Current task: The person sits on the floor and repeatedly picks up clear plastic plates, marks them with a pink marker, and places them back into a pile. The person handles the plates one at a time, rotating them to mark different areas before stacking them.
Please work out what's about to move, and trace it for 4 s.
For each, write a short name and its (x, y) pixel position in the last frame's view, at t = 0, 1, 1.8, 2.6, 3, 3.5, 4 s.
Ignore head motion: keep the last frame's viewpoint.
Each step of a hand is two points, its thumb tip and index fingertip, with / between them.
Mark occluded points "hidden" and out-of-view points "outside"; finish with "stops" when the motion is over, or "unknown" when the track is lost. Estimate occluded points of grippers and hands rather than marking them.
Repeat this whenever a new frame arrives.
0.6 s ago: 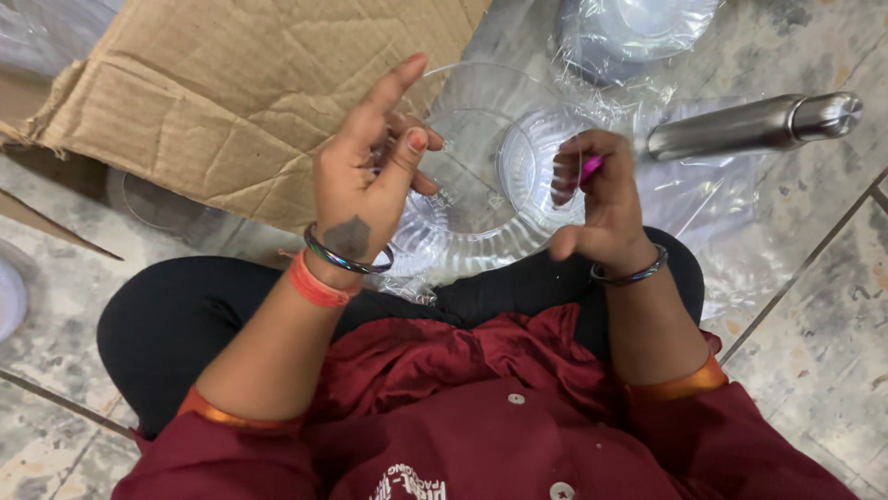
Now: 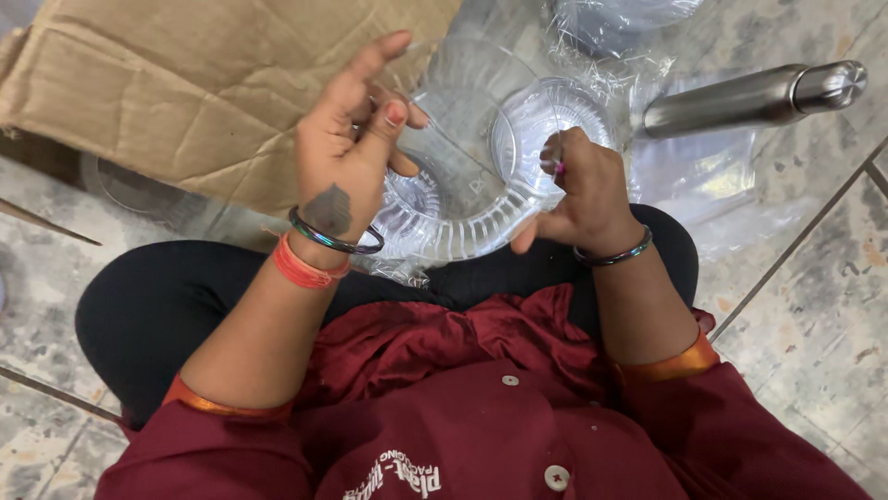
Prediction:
clear plastic plate: (452, 147) (442, 121) (425, 104) (553, 147) stops
clear plastic plate: (395, 215) (395, 215) (395, 215) (395, 215) (390, 213) (394, 215) (416, 189)
pink marker: (559, 165) (542, 151) (506, 141) (610, 117) (606, 109) (539, 131) (550, 141)
left hand: (404, 97)/(397, 38) (383, 89)/(360, 28) (375, 118)/(348, 92) (360, 57)/(361, 62) (413, 154)/(408, 121) (430, 155)/(427, 157) (419, 136)/(412, 130)
right hand: (511, 252)/(553, 159) (486, 227)/(536, 147) (488, 152)/(504, 139) (585, 126)/(585, 130) (584, 116)/(608, 96) (513, 143)/(529, 111) (516, 152)/(520, 116)

